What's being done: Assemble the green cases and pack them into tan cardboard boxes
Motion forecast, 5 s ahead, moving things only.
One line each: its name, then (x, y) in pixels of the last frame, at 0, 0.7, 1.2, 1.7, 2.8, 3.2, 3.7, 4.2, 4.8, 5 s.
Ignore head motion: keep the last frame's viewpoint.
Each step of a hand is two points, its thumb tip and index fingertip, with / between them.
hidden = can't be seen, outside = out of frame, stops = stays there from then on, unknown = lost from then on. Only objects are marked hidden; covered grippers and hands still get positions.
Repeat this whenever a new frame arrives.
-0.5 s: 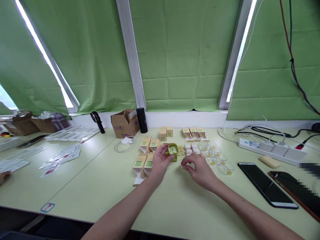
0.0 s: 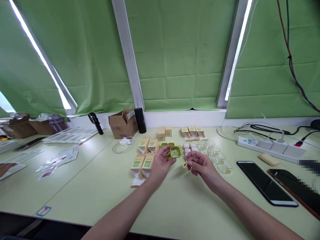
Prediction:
green square case cap: (175, 152) (179, 156) (180, 157) (181, 157) (183, 162) (183, 163) (183, 164) (183, 164) (183, 163) (181, 159)
small yellow ring pull: (186, 164) (189, 158) (190, 155) (188, 155) (186, 162) (186, 161) hidden hidden hidden hidden
left hand: (177, 159)/(172, 147) (181, 163)/(177, 150) (182, 164)/(178, 151) (182, 165)/(178, 152) (184, 170)/(184, 156) (185, 171)/(185, 157) (185, 171)/(185, 158) (185, 171)/(186, 158) (183, 168)/(185, 156) (182, 166)/(182, 153)
right hand: (186, 161)/(188, 160) (191, 155)/(192, 157) (190, 155)/(190, 156) (190, 157)/(191, 157) (190, 162)/(186, 160) (190, 161)/(186, 163) (190, 162)/(186, 165) (189, 163)/(186, 166) (191, 164)/(184, 160) (191, 166)/(184, 154)

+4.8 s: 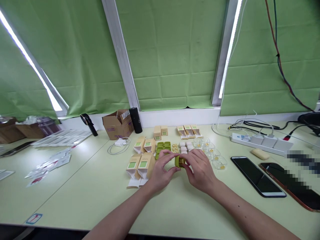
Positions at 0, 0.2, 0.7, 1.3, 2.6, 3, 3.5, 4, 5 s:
green square case cap: (178, 161) (176, 158) (179, 158) (179, 160) (179, 160) (179, 160) (180, 159) (182, 157) (183, 153)
left hand: (179, 167)/(180, 155) (178, 164)/(177, 152) (179, 165)/(175, 151) (174, 160)/(175, 162) (174, 159)/(174, 162) (174, 159)/(174, 162) (174, 158)/(173, 161) (171, 155)/(171, 157) (182, 158)/(181, 147)
right hand: (186, 162)/(180, 159) (186, 164)/(179, 153) (184, 163)/(178, 152) (182, 165)/(179, 156) (182, 165)/(179, 155) (183, 164)/(179, 155) (183, 163)/(180, 154) (184, 161)/(182, 152) (186, 159)/(185, 151)

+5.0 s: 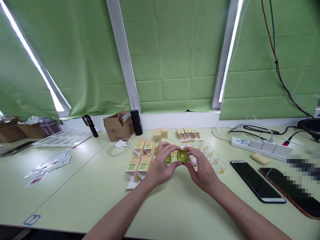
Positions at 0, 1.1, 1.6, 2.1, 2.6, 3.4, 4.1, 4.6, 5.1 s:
green square case cap: (183, 156) (179, 160) (179, 160) (179, 160) (179, 160) (175, 156) (180, 159) stops
small yellow ring pull: hidden hidden hidden hidden hidden (175, 162) (180, 157) (178, 156) hidden
left hand: (181, 162)/(181, 151) (175, 165)/(178, 155) (176, 165)/(177, 154) (176, 164)/(178, 154) (175, 164)/(177, 153) (172, 158)/(172, 156) (174, 160)/(176, 164) (179, 165)/(175, 155) (179, 165)/(180, 154)
right hand: (186, 162)/(185, 154) (184, 165)/(176, 160) (185, 164)/(178, 161) (184, 165)/(177, 162) (184, 165)/(177, 159) (184, 167)/(180, 155) stops

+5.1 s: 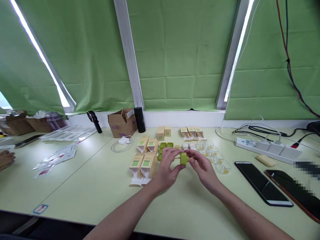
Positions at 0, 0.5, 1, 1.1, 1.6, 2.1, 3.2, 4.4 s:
green square case cap: (184, 159) (172, 148) (173, 147) (173, 147) (173, 147) (173, 148) (179, 152) (181, 157)
white rounded block: hidden (197, 161) (196, 160) (196, 160) (194, 155) (196, 152) (192, 155) (187, 157)
left hand: (184, 163)/(184, 152) (173, 151)/(171, 143) (172, 151)/(171, 143) (172, 151)/(171, 143) (172, 151)/(171, 143) (173, 151)/(171, 143) (179, 156)/(177, 147) (183, 157)/(180, 152)
right hand: (189, 157)/(184, 152) (201, 152)/(199, 151) (203, 162)/(197, 159) (203, 161)/(197, 158) (198, 159)/(196, 153) (201, 152)/(193, 149) (192, 159)/(191, 148) (186, 158)/(185, 153)

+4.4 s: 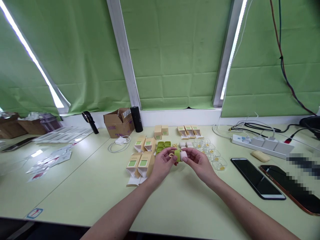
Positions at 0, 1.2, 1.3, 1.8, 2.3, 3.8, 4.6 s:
white rounded block: (183, 155) (183, 157) (182, 157) (181, 158) (183, 159) (178, 159) (177, 158)
left hand: (179, 156)/(177, 150) (184, 164)/(179, 151) (183, 162)/(179, 151) (182, 161)/(184, 152) (182, 161)/(183, 148) (184, 161)/(182, 152) (182, 159)/(182, 151)
right hand: (182, 157)/(182, 151) (181, 157)/(183, 155) (181, 158)/(182, 155) (183, 163)/(177, 153) stops

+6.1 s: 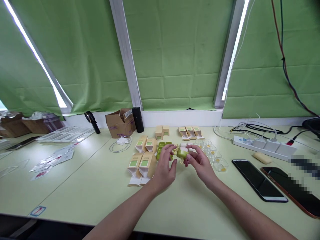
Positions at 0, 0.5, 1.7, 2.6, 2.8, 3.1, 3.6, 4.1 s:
green square case cap: (182, 153) (180, 156) (174, 149) (170, 147) (170, 147) (169, 146) (166, 144) (166, 145)
white rounded block: (187, 157) hidden (177, 153) (175, 150) (174, 149) (173, 148) (168, 146) (168, 146)
clear plastic cover with yellow spot: (221, 165) (221, 165) hidden (212, 172) (198, 174) (193, 163) (184, 150) (183, 151)
left hand: (176, 160)/(177, 148) (178, 161)/(179, 149) (172, 149)/(177, 155) (170, 147)/(174, 152) (169, 147)/(174, 151) (167, 146)/(171, 150) (162, 144)/(167, 147) (162, 145)/(167, 148)
right hand: (187, 154)/(186, 149) (188, 152)/(184, 155) (194, 148)/(193, 148) (218, 177)/(213, 177) (205, 182)/(197, 175) (188, 173)/(189, 158) (189, 151)/(185, 144) (186, 150)/(184, 150)

